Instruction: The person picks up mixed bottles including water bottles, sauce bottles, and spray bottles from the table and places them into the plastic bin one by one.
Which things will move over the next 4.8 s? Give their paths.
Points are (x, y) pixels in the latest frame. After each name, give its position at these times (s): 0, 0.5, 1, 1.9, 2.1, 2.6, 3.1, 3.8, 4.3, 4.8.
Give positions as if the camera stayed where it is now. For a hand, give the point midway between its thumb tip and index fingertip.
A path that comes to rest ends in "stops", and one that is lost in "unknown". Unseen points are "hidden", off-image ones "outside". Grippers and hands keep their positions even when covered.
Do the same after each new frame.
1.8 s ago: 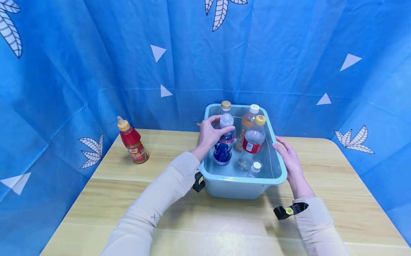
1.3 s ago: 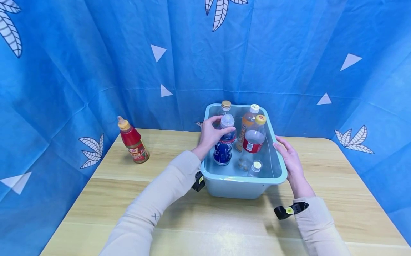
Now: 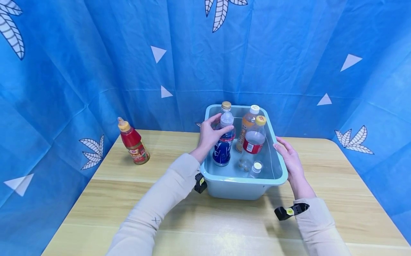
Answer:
left hand: (224, 119) (221, 118) (214, 118) (183, 124) (175, 127) (152, 131) (134, 136) (119, 133) (118, 127) (119, 126)

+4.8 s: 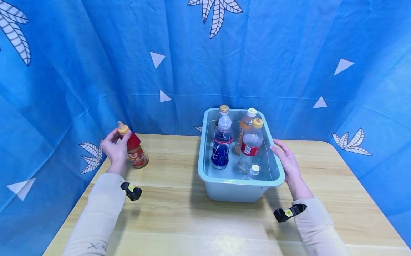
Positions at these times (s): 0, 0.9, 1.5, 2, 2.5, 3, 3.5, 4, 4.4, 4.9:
red sauce bottle with yellow nozzle cap: (134, 146) (137, 143) (142, 141) (149, 142) (162, 138) (178, 132) (197, 129) (215, 134) (218, 141) (221, 150)
left hand: (119, 130) (123, 122) (127, 116) (137, 113) (153, 106) (172, 100) (192, 97) (210, 103) (214, 114) (219, 125)

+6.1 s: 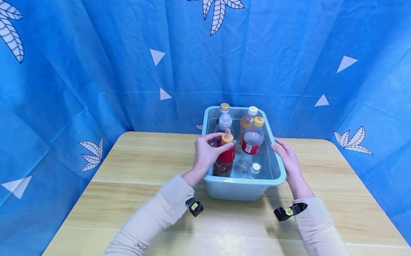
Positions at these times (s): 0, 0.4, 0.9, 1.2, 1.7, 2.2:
left hand: (226, 137) (227, 139) (227, 142) (228, 144) stops

